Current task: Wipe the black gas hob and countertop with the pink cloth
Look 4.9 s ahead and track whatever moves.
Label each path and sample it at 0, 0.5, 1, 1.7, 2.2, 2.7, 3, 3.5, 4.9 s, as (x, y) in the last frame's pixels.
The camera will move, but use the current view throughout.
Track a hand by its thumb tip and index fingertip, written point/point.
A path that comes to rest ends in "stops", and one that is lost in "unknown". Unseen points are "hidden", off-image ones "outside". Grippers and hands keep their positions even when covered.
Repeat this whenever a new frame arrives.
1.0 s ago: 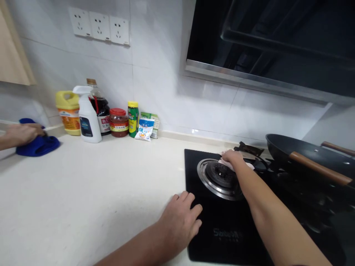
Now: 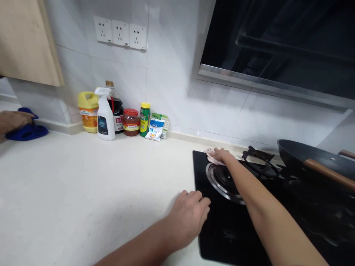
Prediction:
pink cloth: (214, 157) (192, 169) (216, 231) (241, 234) (206, 190) (204, 158) (215, 157) (243, 165) (255, 205)
left hand: (208, 207)/(210, 208) (189, 172)/(193, 168) (190, 174)/(193, 174) (191, 176)/(194, 182) (197, 182)/(196, 190) (198, 187)/(198, 193) (198, 187)/(198, 194) (202, 189)/(200, 196) (206, 200)/(203, 208)
right hand: (209, 153)/(215, 152) (191, 169)/(193, 160) (218, 253)/(215, 234) (258, 218)/(246, 192) (207, 193)/(204, 187) (206, 155)/(207, 154) (215, 153)/(217, 152) (244, 165)/(246, 165) (249, 200)/(252, 203)

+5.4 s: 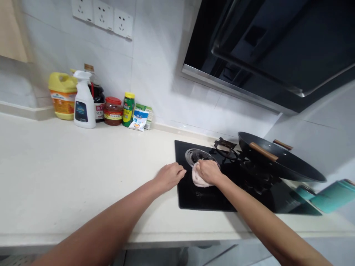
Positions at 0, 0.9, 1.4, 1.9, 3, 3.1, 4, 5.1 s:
pink cloth: (199, 177) (183, 160) (185, 161) (190, 147) (219, 172) (220, 173) (221, 180) (190, 172)
right hand: (198, 164)/(199, 167) (186, 155)/(185, 148) (187, 162)/(182, 157) (194, 150)/(192, 142) (214, 170)/(217, 168) (213, 170)/(217, 170) (215, 167)/(216, 169) (202, 189)/(189, 179)

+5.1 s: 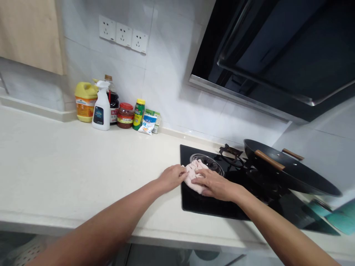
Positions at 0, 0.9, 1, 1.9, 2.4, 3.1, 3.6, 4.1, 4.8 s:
pink cloth: (194, 176) (191, 151) (194, 151) (228, 179) (193, 178) (184, 148) (173, 144) (164, 164) (180, 226)
left hand: (187, 174)/(185, 179) (186, 173)/(185, 178) (186, 174)/(186, 179) (188, 174)/(188, 179) (185, 170)/(186, 174) (183, 159)/(185, 162) (175, 187)/(177, 186) (157, 140)/(160, 143) (157, 150)/(159, 153)
right hand: (205, 193)/(193, 183) (191, 156)/(192, 149) (193, 153)/(196, 148) (223, 168)/(225, 173) (192, 185)/(194, 175) (182, 145)/(187, 145) (168, 140)/(174, 139) (155, 173)/(155, 160) (178, 230)/(175, 222)

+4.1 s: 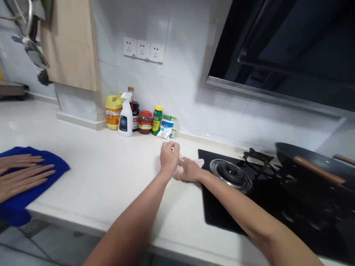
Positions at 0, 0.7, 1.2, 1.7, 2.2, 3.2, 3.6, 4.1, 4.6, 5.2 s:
pink cloth: (183, 168) (204, 241) (227, 216) (199, 180) (191, 152) (163, 150) (133, 194) (164, 219) (185, 149) (194, 152)
left hand: (175, 145)/(178, 148) (176, 154)/(178, 157) (185, 159)/(185, 164) (191, 158)/(194, 163) (161, 149)/(163, 152) (146, 139)/(148, 142) (143, 140)/(144, 145) (151, 145)/(151, 150) (155, 152)/(155, 156) (157, 155)/(155, 161)
right hand: (174, 178)/(174, 164) (204, 246)/(199, 235) (261, 189)/(250, 180) (199, 190)/(197, 178) (187, 152)/(188, 150) (156, 149)/(159, 146) (127, 214)/(121, 198) (174, 240)/(161, 222) (182, 147)/(184, 145) (190, 147)/(194, 146)

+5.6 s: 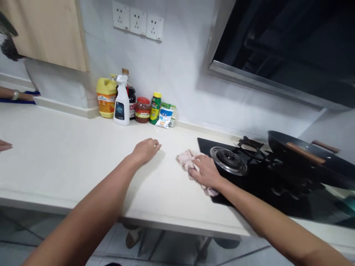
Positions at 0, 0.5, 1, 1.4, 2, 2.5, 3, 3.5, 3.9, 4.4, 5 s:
pink cloth: (194, 168) (233, 220) (229, 210) (113, 195) (113, 203) (231, 222) (257, 192) (217, 189) (247, 176) (242, 157) (221, 155)
left hand: (160, 145)/(159, 148) (191, 187)/(189, 188) outside outside/(107, 264) outside outside (198, 202)/(197, 198) (214, 161)/(212, 162) (209, 164)/(207, 164) (210, 172)/(210, 170) (200, 164)/(203, 166)
right hand: (190, 170)/(191, 164) (250, 241)/(244, 235) (231, 228)/(234, 219) (88, 235)/(99, 204) (102, 244)/(106, 236) (254, 254)/(250, 247) (264, 191)/(258, 183) (220, 198)/(214, 183) (249, 173)/(248, 169) (240, 152)/(241, 152) unknown

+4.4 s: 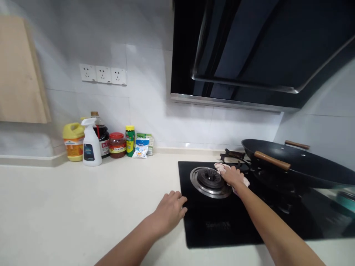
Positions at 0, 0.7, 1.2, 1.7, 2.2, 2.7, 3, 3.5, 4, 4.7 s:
pink cloth: (227, 174) (204, 177) (182, 180) (202, 230) (182, 252) (208, 226) (194, 207) (185, 172) (197, 161) (219, 166)
left hand: (185, 206)/(188, 203) (175, 198)/(181, 198) (169, 183)/(171, 181) (170, 182)/(172, 182) (167, 179)/(170, 179) (168, 179)/(171, 180) (170, 182)/(172, 183) (175, 189)/(176, 191) (176, 193)/(176, 196) (177, 191)/(178, 194)

